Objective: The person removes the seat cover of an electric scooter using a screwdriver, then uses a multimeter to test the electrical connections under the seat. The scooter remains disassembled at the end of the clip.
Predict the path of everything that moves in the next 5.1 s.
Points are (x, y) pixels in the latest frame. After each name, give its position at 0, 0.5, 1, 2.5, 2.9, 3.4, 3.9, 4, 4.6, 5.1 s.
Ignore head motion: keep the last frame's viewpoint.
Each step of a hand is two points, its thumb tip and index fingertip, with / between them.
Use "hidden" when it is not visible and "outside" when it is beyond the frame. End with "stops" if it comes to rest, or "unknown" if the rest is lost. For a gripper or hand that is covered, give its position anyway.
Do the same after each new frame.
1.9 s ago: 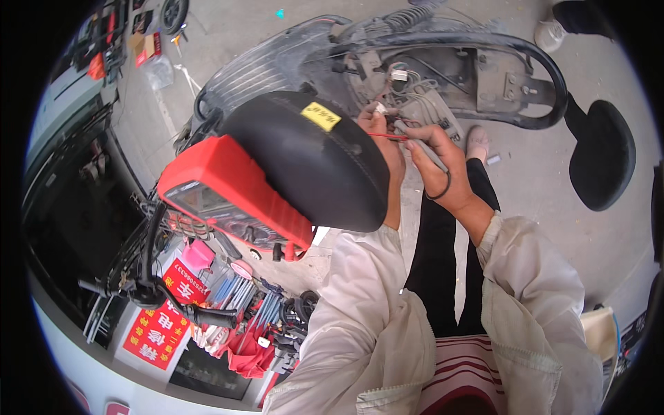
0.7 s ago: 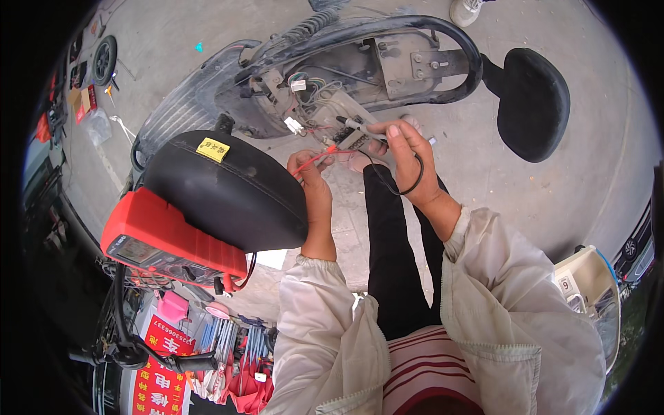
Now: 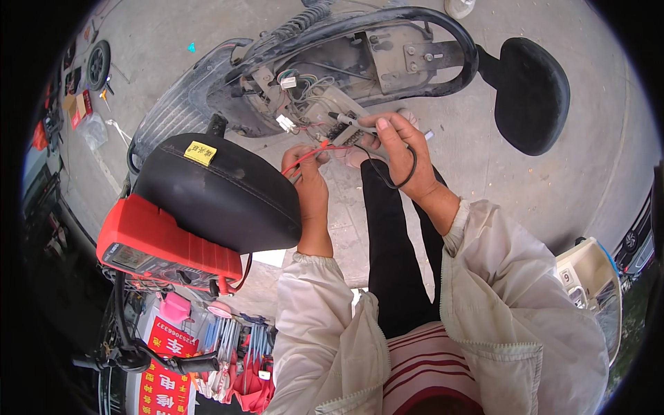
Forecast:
grey multimeter probe with red lead: (309, 157) (314, 164) (301, 167) (324, 167) (323, 167) (312, 159) stops
grey multimeter probe with black lead: (356, 123) (363, 123) (369, 121) (379, 119) (378, 118) (368, 118) (331, 132) (330, 132) (334, 137) (335, 133)
left hand: (302, 146)/(311, 149) (299, 161)/(315, 153) (272, 173)/(295, 163) (301, 184)/(334, 174) (297, 182)/(332, 173) (294, 155)/(281, 131) (298, 149)/(282, 122) (297, 148)/(281, 122) (294, 148)/(281, 123) (299, 146)/(287, 122)
right hand: (380, 122)/(363, 124) (384, 121)/(367, 123) (389, 119)/(373, 121) (400, 116)/(381, 120) (397, 115)/(383, 117) (389, 118)/(375, 119) (342, 134)/(334, 129) (341, 137)/(333, 132) (344, 141)/(334, 136) (352, 132)/(340, 133)

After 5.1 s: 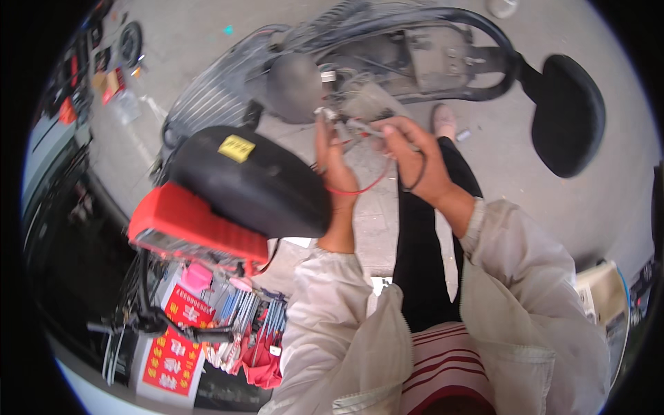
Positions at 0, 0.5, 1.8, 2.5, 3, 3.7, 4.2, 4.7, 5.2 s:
grey multimeter probe with red lead: (348, 146) (368, 142) (349, 141) (339, 141) (340, 140) (354, 135) (355, 135) (345, 140) (353, 134)
grey multimeter probe with black lead: (371, 130) (384, 125) (346, 105) (369, 88) (365, 88) (353, 74) (361, 80) stops
left hand: (335, 138)/(325, 112) (338, 142)/(323, 116) (329, 128)/(321, 108) (318, 127)/(319, 110) (320, 125)/(321, 110) (327, 123)/(331, 107) (328, 122)/(332, 108) (322, 124)/(326, 111) (329, 122)/(334, 106)
right hand: (388, 131)/(376, 130) (391, 118)/(385, 127) (339, 116)/(340, 114) (347, 89)/(354, 92) (344, 89)/(353, 94) (330, 68)/(345, 82) (338, 76)/(345, 89) (334, 94)/(345, 91) (341, 93)/(349, 91)

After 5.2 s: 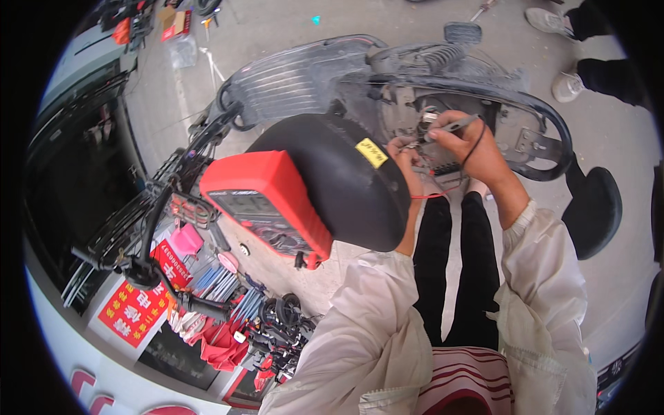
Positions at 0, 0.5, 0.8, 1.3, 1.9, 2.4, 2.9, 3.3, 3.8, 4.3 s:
grey multimeter probe with red lead: (418, 170) (414, 171) (413, 171) (407, 176) (415, 182) (490, 213) (507, 220) (509, 213) (467, 178) (472, 188)
grey multimeter probe with black lead: (450, 128) (445, 131) (462, 137) (479, 193) (432, 179) (491, 203) (510, 214) (511, 214) (472, 179) (476, 180)
white wire connector: (428, 117) (428, 117) (428, 117) (428, 117) (428, 117) (428, 117) (406, 119) (405, 126) (442, 128) (442, 128)
left hand: (402, 151)/(409, 139) (398, 151)/(404, 140) (397, 151)/(402, 140) (388, 159)/(389, 154) (428, 181)/(417, 160) (438, 127)/(411, 107) (385, 116)/(397, 111) (377, 122)/(380, 114) (422, 168)/(413, 167) (431, 176)/(424, 158)
right hand: (433, 135)/(438, 135) (430, 138)/(434, 142) (449, 135)/(447, 140) (473, 187)/(466, 191) (432, 178)/(430, 162) (478, 192)/(474, 200) (498, 199)/(491, 204) (502, 200)/(493, 208) (459, 177)/(467, 166) (456, 179)/(457, 173)

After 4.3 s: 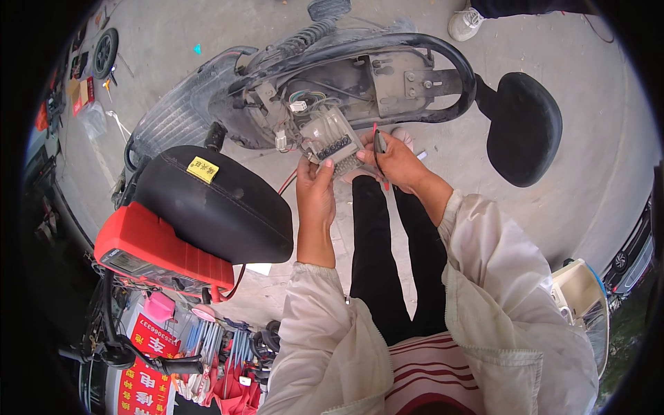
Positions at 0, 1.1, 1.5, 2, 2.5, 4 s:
grey multimeter probe with red lead: (380, 156) (368, 124) (375, 159) (391, 132) (390, 134) (370, 93)
grey multimeter probe with black lead: (381, 145) (371, 124) (378, 150) (396, 123) (395, 124) (375, 95)
grey scooter controller box: (332, 139) (329, 145) (329, 142) (344, 124) (343, 124) (331, 96)
left hand: (328, 160)/(319, 144) (319, 164)/(311, 147) (290, 155)/(294, 151) (275, 155)/(292, 150) (278, 143)/(277, 135) (317, 122)/(328, 117)
right hand: (357, 153)/(359, 146) (345, 135)/(357, 124) (348, 155)/(352, 148) (370, 115)/(369, 131) (370, 116)/(367, 127) (352, 100)/(360, 79)

